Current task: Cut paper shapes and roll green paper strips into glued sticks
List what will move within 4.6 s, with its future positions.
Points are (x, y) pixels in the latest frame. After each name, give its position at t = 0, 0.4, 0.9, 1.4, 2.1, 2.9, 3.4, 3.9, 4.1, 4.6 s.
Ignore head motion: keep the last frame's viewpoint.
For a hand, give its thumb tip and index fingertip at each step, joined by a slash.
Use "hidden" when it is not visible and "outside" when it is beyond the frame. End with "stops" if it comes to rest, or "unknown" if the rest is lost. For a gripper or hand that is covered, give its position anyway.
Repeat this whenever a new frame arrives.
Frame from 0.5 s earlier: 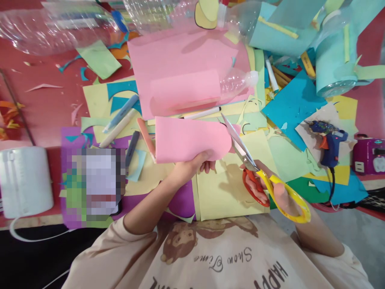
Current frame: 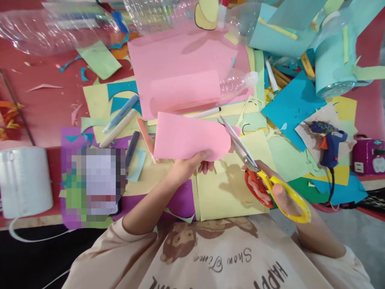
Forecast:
scissors with red and yellow handles: (260, 172) (262, 173) (263, 173) (266, 175) (267, 176) (271, 150) (273, 148) (271, 151) stops
rounded pink paper cutout: (192, 138) (191, 136) (192, 132) (194, 131) (194, 128) (194, 128) (217, 142) (219, 151) (218, 152) (220, 159)
left hand: (210, 153)/(209, 169) (208, 153)/(208, 167) (207, 152)/(207, 164) (207, 151)/(206, 162) (205, 150)/(205, 159) (203, 150)/(203, 158) (216, 158)/(211, 169) (213, 161)/(205, 169) (214, 164)/(205, 170) (215, 171)/(207, 175)

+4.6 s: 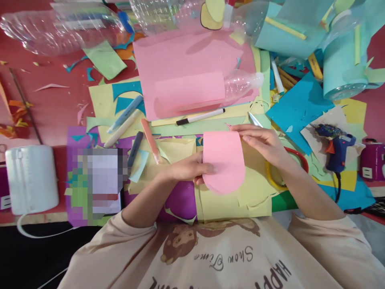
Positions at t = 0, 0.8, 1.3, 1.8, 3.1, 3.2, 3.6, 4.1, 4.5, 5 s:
scissors with red and yellow handles: (277, 157) (277, 157) (277, 157) (277, 157) (312, 170) (308, 172) (294, 168) (288, 167) stops
rounded pink paper cutout: (223, 161) (224, 127) (220, 134) (215, 131) (215, 131) (215, 133) (220, 140) (226, 148) stops
left hand: (219, 173)/(210, 178) (213, 142)/(213, 134) (218, 151)/(221, 138) (210, 149)/(217, 136) (211, 150)/(215, 132) (210, 152)/(216, 133) (213, 158)/(221, 137) (215, 163)/(229, 146) stops
right hand: (243, 138)/(232, 138) (241, 137)/(239, 130) (237, 150)/(230, 136) (278, 144)/(273, 147) (298, 183)/(297, 159) (293, 184)/(295, 159) (285, 177)/(289, 162) (279, 175)/(281, 163) (276, 176)/(276, 163) (275, 177)/(275, 162)

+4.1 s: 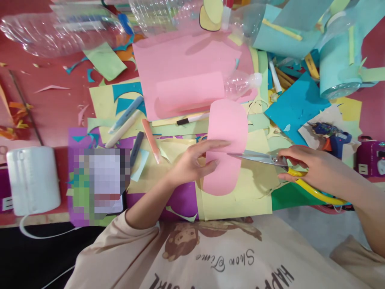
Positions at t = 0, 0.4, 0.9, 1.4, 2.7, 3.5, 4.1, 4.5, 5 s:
scissors with red and yellow handles: (286, 165) (284, 164) (284, 164) (284, 164) (278, 162) (272, 164) (273, 160) (271, 161) (277, 158)
rounded pink paper cutout: (226, 147) (226, 147) (225, 147) (226, 146) (226, 147) (227, 148) (232, 144) (232, 143) (232, 116)
left hand: (215, 161)/(229, 144) (216, 161)/(229, 144) (215, 161)/(230, 144) (214, 160)/(230, 142) (214, 160)/(231, 144) (217, 161)/(233, 146) (215, 155)/(226, 135) (216, 156)/(227, 137) (212, 152)/(222, 134)
right hand: (278, 172)/(279, 161) (274, 173)/(275, 161) (274, 174)/(274, 160) (277, 174)/(275, 160) (270, 175)/(269, 160) (263, 174)/(261, 162) (264, 171)/(265, 159) (262, 171)/(263, 159) (269, 165)/(271, 157)

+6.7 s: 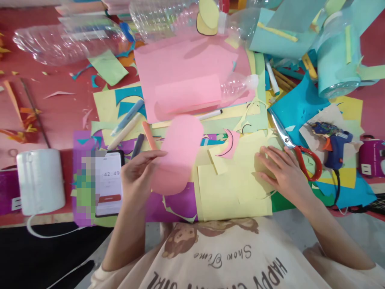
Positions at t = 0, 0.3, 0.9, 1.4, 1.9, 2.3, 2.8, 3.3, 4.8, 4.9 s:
rounded pink paper cutout: (183, 138) (206, 169) (230, 160) (228, 164) stops
rounded pink paper cutout: (170, 174) (188, 193) (200, 185) (199, 177) stops
left hand: (159, 158)/(164, 154) (190, 174)/(194, 165) (208, 163)/(229, 155) (206, 134)/(214, 126) (205, 134)/(212, 124) (206, 135)/(212, 123) (203, 129)/(208, 115) (202, 129)/(207, 110) (206, 129)/(209, 110) (206, 129)/(209, 110)
right hand: (259, 171)/(257, 156) (260, 169)/(258, 164) (259, 145)/(255, 141) (235, 132)/(224, 128) (238, 130)/(229, 121) (238, 131)/(227, 119) (241, 127)/(236, 120) (233, 135)/(227, 127) (220, 139)/(221, 120) (221, 137)/(222, 118)

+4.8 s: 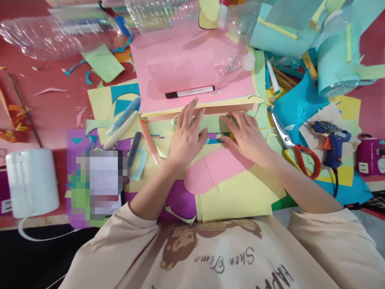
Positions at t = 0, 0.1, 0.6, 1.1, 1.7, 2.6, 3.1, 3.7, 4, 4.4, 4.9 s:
rounded pink paper cutout: (228, 164) (228, 164) (228, 164) (228, 164) (228, 164) (228, 164) (224, 166) (286, 197) (260, 171) (260, 172) (280, 233)
rounded pink paper cutout: (199, 177) (199, 177) (199, 177) (199, 177) (199, 177) (199, 177) (199, 177) (199, 177) (199, 177) (206, 184) (176, 157)
light green paper sheet: (212, 124) (212, 124) (213, 123) (213, 122) (221, 120) (229, 130) (229, 130) (231, 140) (229, 140) (228, 143) (254, 185)
left hand: (206, 128)/(209, 109) (206, 128)/(209, 109) (207, 129)/(210, 116) (197, 124)/(208, 109) (199, 119)/(205, 110) (196, 158)/(205, 150) (201, 154)/(211, 147) (206, 170)/(218, 166) (200, 174)/(203, 172) (205, 184)/(210, 170) (170, 170)/(175, 150)
right hand: (220, 138)/(221, 119) (221, 136)/(221, 117) (217, 136)/(219, 113) (219, 134)/(220, 116) (236, 149)/(232, 129) (261, 175)/(258, 173) (228, 170)/(222, 165) (291, 181)/(285, 184) (263, 164)/(257, 168) (263, 168)/(259, 171) (290, 225)/(286, 231)

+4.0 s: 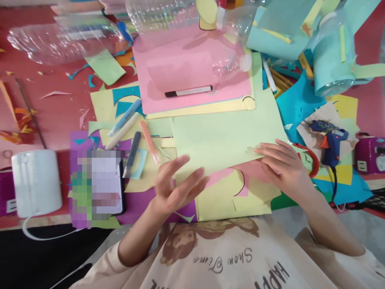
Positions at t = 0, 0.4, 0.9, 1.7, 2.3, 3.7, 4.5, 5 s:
rounded pink paper cutout: (259, 170) (259, 171) (278, 230) (239, 131) (224, 140) (216, 135) stops
rounded pink paper cutout: (212, 178) (205, 183) (176, 157) (168, 129) stops
light green paper sheet: (227, 140) (226, 143) (252, 184) (254, 186) (258, 178) (258, 171) (254, 172) (254, 172)
left hand: (199, 173)/(201, 170) (204, 184)/(209, 169) (170, 170)/(175, 149) (220, 184)/(228, 167) (221, 181)/(225, 165) (220, 176)/(222, 155) (224, 174)/(225, 153) (227, 178)/(229, 154)
right hand: (261, 163)/(255, 167) (261, 167)/(257, 170) (288, 223)/(284, 228) (261, 141)/(248, 136) (263, 151)/(262, 141) (232, 164)/(225, 144) (234, 133)/(223, 123) (204, 99)/(193, 90)

